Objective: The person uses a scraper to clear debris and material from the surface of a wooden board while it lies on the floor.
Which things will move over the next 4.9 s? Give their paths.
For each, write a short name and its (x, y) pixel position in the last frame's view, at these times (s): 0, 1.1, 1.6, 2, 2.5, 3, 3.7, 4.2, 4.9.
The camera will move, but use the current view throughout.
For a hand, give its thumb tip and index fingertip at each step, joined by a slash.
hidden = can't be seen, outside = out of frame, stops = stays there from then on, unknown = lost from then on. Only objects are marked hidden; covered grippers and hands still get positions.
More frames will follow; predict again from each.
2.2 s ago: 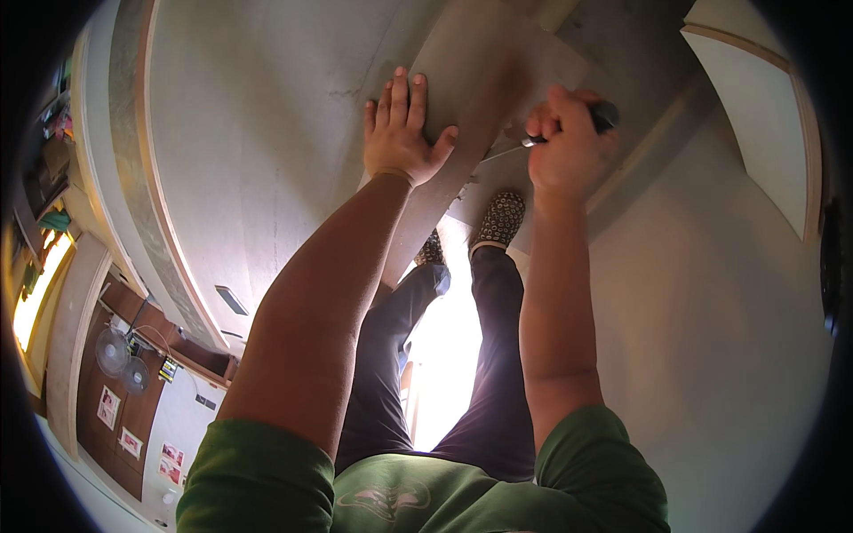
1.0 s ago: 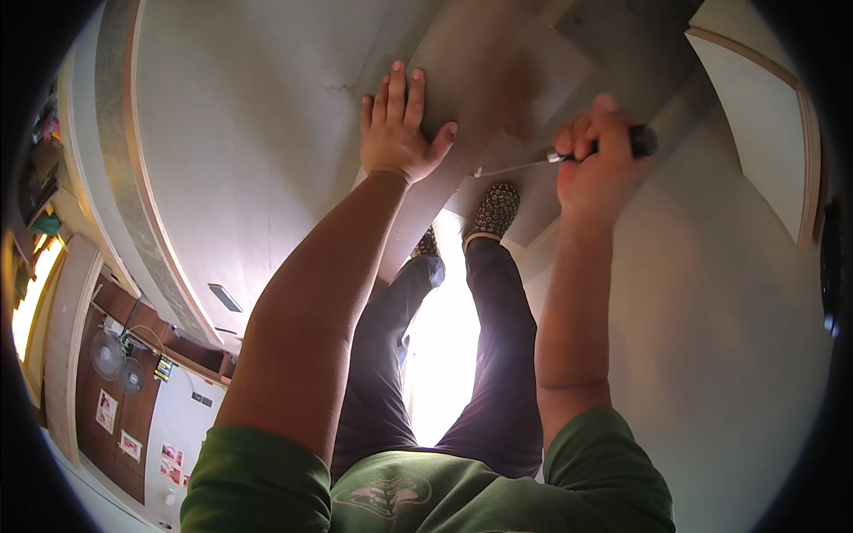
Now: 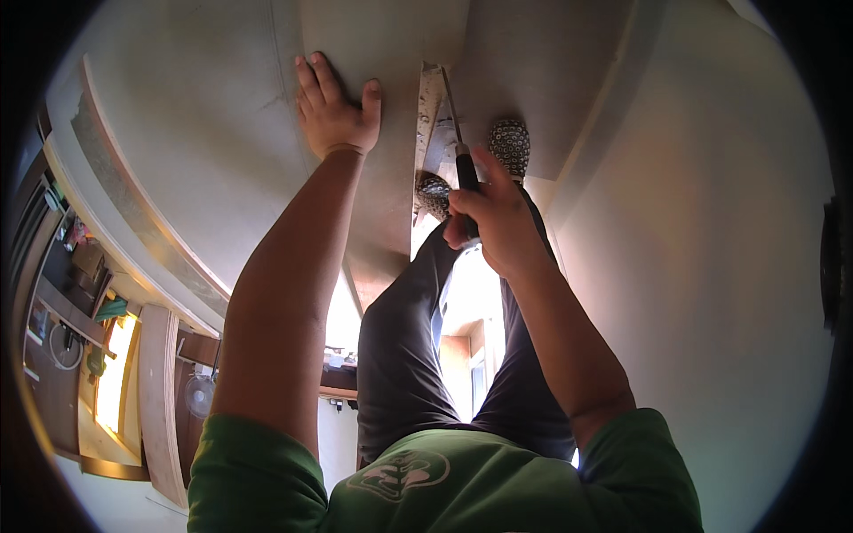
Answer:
black-handled scraper knife: (461, 152) (428, 148) (425, 155) (419, 155) (425, 192) (422, 186) (452, 177) (460, 112) (434, 19)
right hand: (458, 195)/(461, 163) (411, 157)/(418, 136) (412, 155)/(414, 138) (412, 153)/(406, 154) (408, 193)/(418, 167) (407, 185)/(418, 166) (474, 219)/(442, 167) (452, 116)/(438, 95) outside

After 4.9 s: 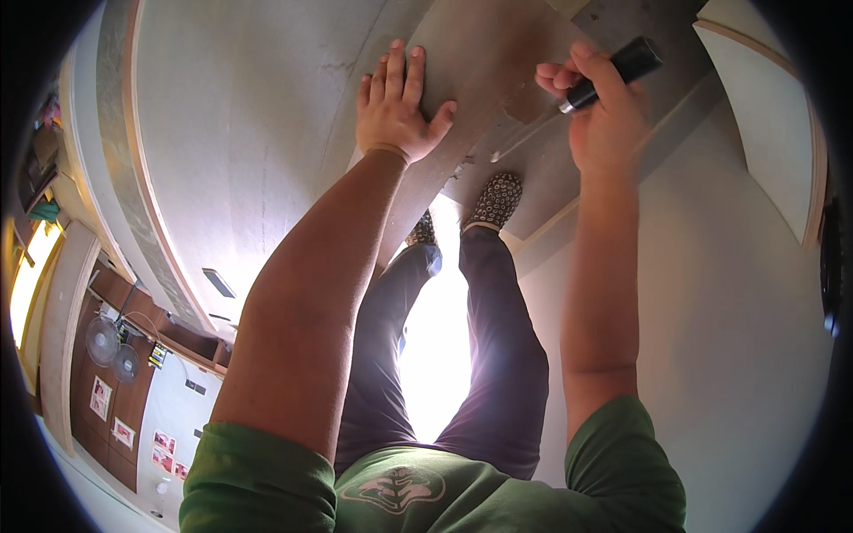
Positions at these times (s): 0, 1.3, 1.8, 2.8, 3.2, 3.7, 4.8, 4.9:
black-handled scraper knife: (570, 104) (570, 81) (562, 64) (590, 44) (585, 42) (598, 13) (604, 197) (601, 218)
right hand: (588, 44)/(584, 59) (588, 34)/(593, 58) (600, 21)/(593, 27) outside/(625, 4) outside outside (616, 206)/(600, 202) (618, 238)/(599, 228)

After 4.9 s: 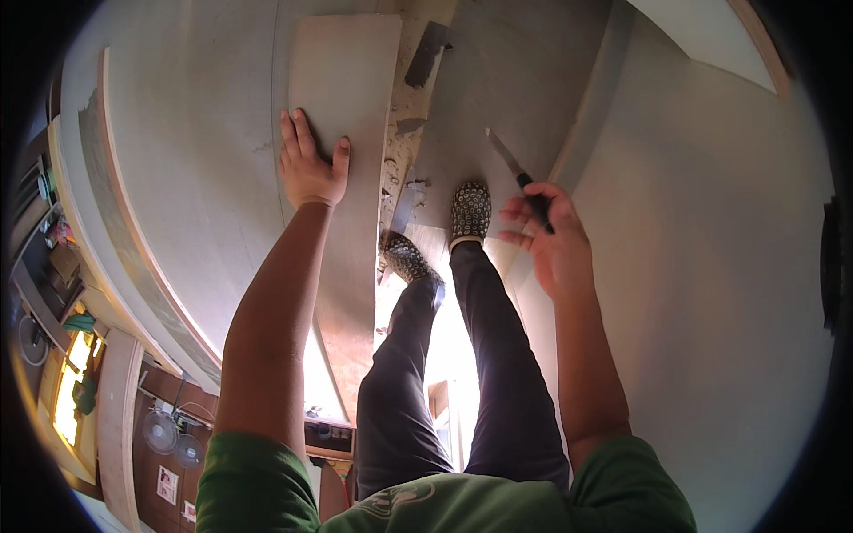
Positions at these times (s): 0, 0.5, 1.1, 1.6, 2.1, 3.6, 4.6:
black-handled scraper knife: (522, 180) (477, 136) (433, 9) (426, 5) (478, 45) (404, 96) (400, 78)
right hand: (548, 191)/(529, 191) (460, 165)/(463, 163) (412, 21)/(410, 17) (409, 20)/(408, 15) (462, 63)/(474, 68) (387, 101)/(392, 119) (384, 82)/(388, 95)

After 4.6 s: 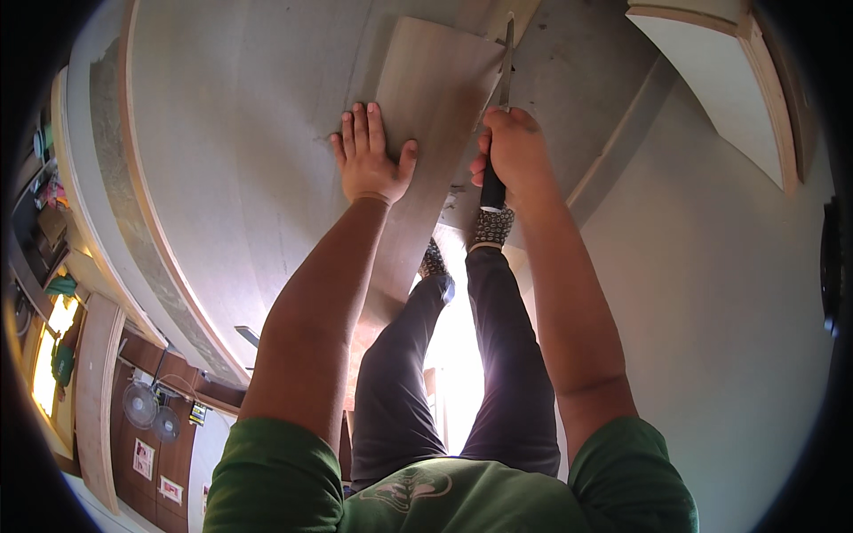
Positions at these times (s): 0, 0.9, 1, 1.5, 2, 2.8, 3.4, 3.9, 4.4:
black-handled scraper knife: (503, 113) (500, 96) (499, 88) (496, 110) (487, 118) (474, 168) (452, 201) (448, 209) (451, 192)
right hand: (489, 113)/(486, 124) (487, 93)/(483, 103) (485, 92)/(481, 102) (484, 108)/(480, 120) (473, 123)/(472, 133) (458, 166)/(457, 177) (438, 200)/(441, 204) (438, 205)/(440, 211) (431, 209)/(443, 207)

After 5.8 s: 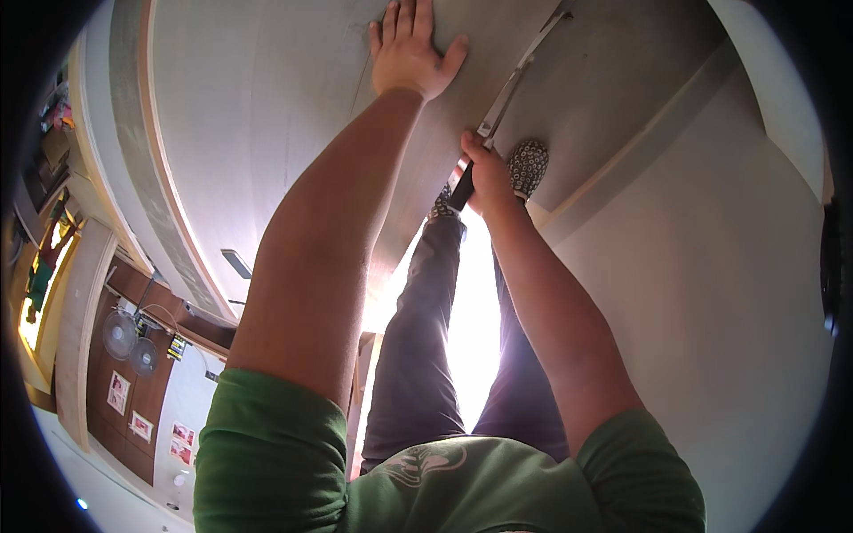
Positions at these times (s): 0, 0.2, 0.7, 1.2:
black-handled scraper knife: (481, 137) (483, 138) (482, 146) (504, 144)
long wooden board: (437, 120) (437, 120) (413, 176) (399, 215)
left hand: (464, 38)/outside (459, 32)/outside (360, 262)/(343, 261) (373, 281)/(397, 271)
right hand: (466, 133)/(465, 134) (466, 122)/(466, 122) (481, 113)/(468, 117) (499, 104)/(485, 106)

